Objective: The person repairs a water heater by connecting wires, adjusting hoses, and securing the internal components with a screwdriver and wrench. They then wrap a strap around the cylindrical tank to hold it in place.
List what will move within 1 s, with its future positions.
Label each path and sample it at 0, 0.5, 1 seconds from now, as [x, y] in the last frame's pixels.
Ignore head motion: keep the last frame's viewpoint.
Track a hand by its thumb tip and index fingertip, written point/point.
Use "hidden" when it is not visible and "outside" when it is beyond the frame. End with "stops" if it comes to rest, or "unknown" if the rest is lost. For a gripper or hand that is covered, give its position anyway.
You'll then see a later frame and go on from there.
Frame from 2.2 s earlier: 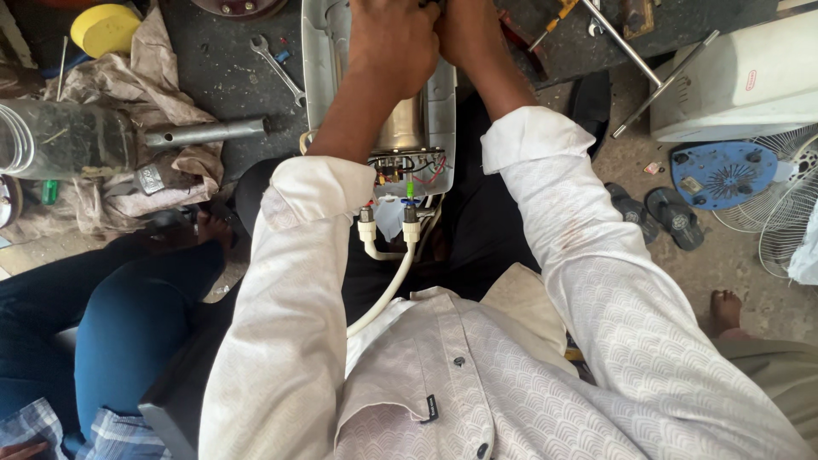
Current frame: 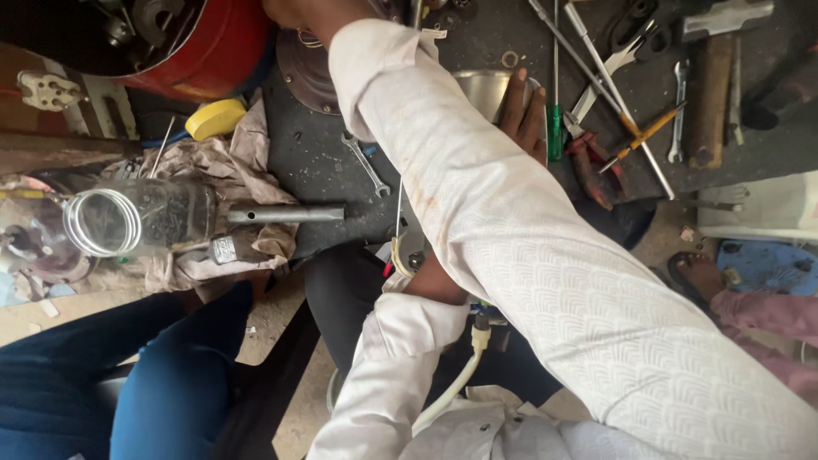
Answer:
left hand: [524, 174]/[528, 120] [531, 157]/[530, 107] [549, 170]/[542, 142]

